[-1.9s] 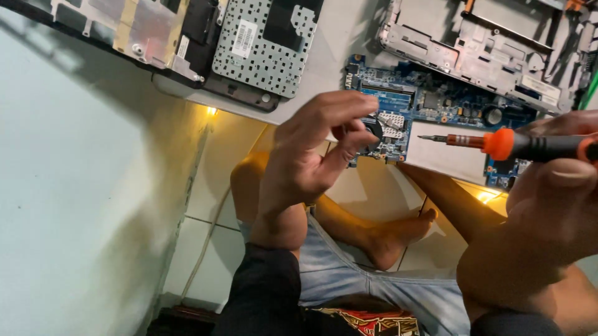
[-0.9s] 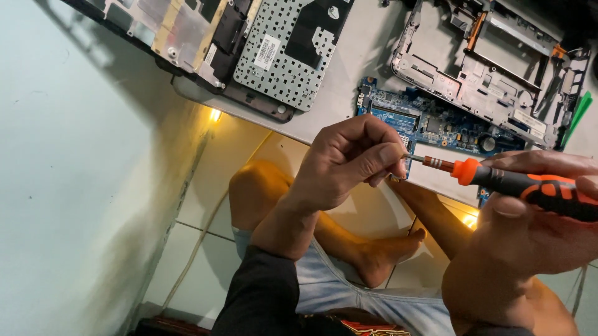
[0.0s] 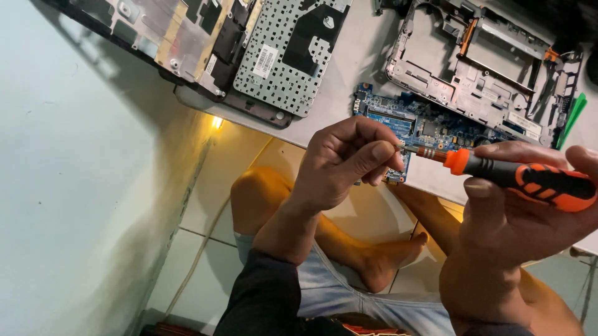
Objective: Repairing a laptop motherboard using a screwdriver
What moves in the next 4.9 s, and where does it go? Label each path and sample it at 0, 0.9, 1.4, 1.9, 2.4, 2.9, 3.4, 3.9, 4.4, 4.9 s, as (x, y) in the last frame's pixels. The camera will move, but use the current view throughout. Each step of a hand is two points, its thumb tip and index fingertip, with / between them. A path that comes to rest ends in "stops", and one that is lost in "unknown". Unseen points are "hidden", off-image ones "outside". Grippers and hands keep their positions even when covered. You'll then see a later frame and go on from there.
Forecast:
orange and black screwdriver: (497, 172) (493, 176) (506, 161) (480, 125) (464, 141) (444, 132) stops
tiny dark screw: (400, 147) (398, 147) (415, 139) (394, 132) (382, 136) (374, 134) (375, 134) (378, 136) (376, 137) hidden
left hand: (388, 148)/(394, 146) (386, 143)/(390, 146) (367, 129)/(373, 109) (371, 153)/(368, 143) (371, 143)/(354, 153) (369, 149)/(371, 145) (376, 169)/(367, 132) (377, 166)/(373, 128) (381, 169)/(370, 128) (388, 160)/(365, 140)
right hand: (477, 179)/(573, 159) (471, 173)/(568, 163) (490, 159)/(546, 145) (473, 135)/(554, 123) (454, 136)/(450, 125) (446, 138)/(515, 126) (453, 135)/(512, 124) (448, 140)/(516, 128) (448, 142)/(520, 130) (448, 142)/(514, 127)

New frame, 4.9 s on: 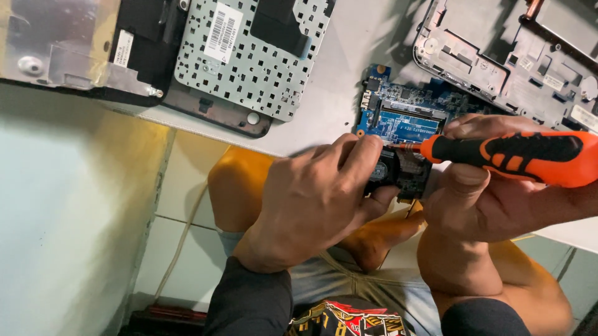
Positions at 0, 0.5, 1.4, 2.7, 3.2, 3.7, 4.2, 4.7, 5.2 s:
orange and black screwdriver: (482, 152) (481, 152) (479, 150) (476, 146) (476, 150) (474, 150) (471, 158) (452, 169) (441, 174)
left hand: (399, 183)/(369, 154) (399, 184)/(375, 145) (392, 184)/(371, 157) (392, 185)/(368, 158) (387, 189)/(369, 156) (388, 186)/(371, 153) (397, 184)/(368, 156) (386, 182)/(364, 155) (390, 188)/(364, 154)
right hand: (481, 159)/(595, 164) (481, 156)/(590, 162) (473, 153)/(579, 153) (445, 170)/(435, 143) (452, 160)/(429, 163) (481, 160)/outside (461, 167)/(536, 147) (439, 194)/(554, 178) (430, 180)/(519, 186)

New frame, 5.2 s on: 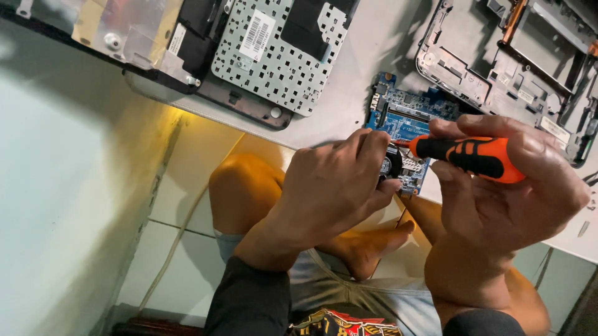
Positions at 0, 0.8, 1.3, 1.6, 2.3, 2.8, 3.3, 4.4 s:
right hand: (442, 160)/(520, 152) (457, 174)/(526, 134) (436, 157)/(510, 122) (439, 164)/(513, 122) (433, 162)/(532, 118) (435, 158)/(526, 111) (434, 160)/(531, 104) (450, 154)/(538, 104)

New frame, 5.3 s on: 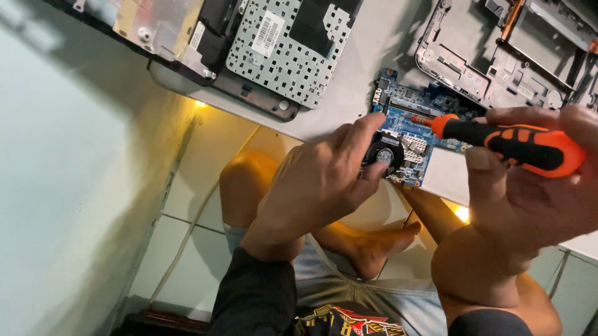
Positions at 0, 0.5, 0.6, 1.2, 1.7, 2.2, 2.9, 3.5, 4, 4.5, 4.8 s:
orange and black screwdriver: (486, 137) (436, 135) (464, 147) (511, 175) (521, 183) (481, 213) (491, 219) (505, 212) (506, 213) (511, 202) (556, 202)
tiny dark screw: hidden hidden hidden (399, 145) (396, 153) (381, 142) (385, 155) (390, 161) (392, 161) (397, 153) (429, 169)
left hand: (384, 165)/(381, 119) (353, 145)/(346, 128) (363, 150)/(354, 124) (401, 169)/(392, 155) (383, 157)/(384, 160) (356, 139)/(366, 142) (373, 148)/(379, 152) (379, 162)/(381, 163) (381, 160)/(382, 162) (387, 157)/(387, 158) (381, 135)/(381, 105)
right hand: (480, 147)/(565, 116) (429, 150)/(494, 127) (459, 161)/(531, 140) (518, 182)/(595, 172) (525, 195)/outside (474, 217)/(556, 240) (490, 247)/(571, 241) (511, 246)/(594, 232) (508, 240)/(597, 233) (510, 206)/outside (563, 217)/outside

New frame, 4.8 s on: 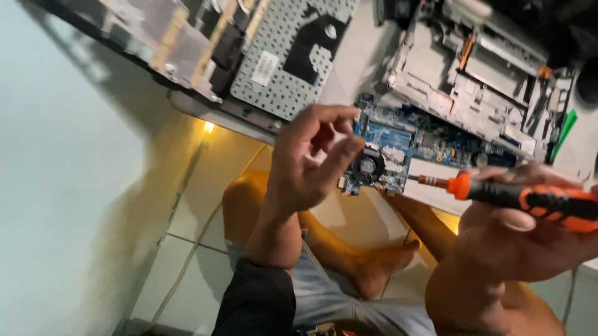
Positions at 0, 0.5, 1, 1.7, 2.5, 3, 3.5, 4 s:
orange and black screwdriver: (509, 196) (482, 168) (466, 166) (454, 162) (452, 159) (441, 163) (432, 172) (430, 174)
tiny dark screw: (406, 176) (397, 169) (391, 169) (385, 168) hidden hidden hidden hidden
left hand: (357, 143)/(357, 120) (369, 161)/(359, 160) (383, 170)/(368, 164) (383, 167)/(366, 164) (384, 168)/(367, 165) (385, 168)/(369, 165) (382, 173)/(366, 167) (375, 173)/(366, 168)
right hand: (516, 209)/(578, 197) (493, 177)/(566, 152) (485, 169)/(550, 147) (469, 160)/(533, 144) (469, 154)/(532, 142) (454, 174)/(506, 149) (436, 184)/(477, 156) (437, 191)/(477, 146)

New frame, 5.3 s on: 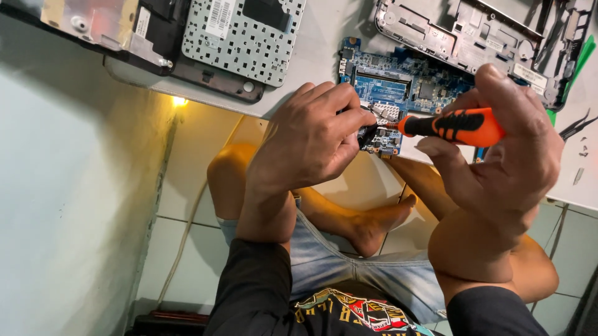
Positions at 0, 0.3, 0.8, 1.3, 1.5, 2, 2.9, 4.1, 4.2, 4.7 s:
orange and black screwdriver: (437, 127) (435, 125) (434, 129) (429, 129) (432, 128) (432, 131) (431, 131) (469, 147) (469, 147) (475, 135)
left hand: (351, 132)/(369, 121) (352, 130)/(370, 121) (349, 129)/(367, 120) (337, 117)/(359, 105) (337, 116)/(360, 105) (335, 109)/(358, 103) (329, 111)/(350, 100) (352, 155)/(359, 102) stops
right hand: (424, 136)/(489, 75) (425, 137)/(498, 82) (417, 147)/(484, 82) (429, 136)/(490, 78) (437, 139)/(494, 81) (430, 147)/(473, 102) (420, 142)/(469, 99) (475, 154)/(534, 110) (476, 154)/(531, 110) (484, 142)/(538, 100)

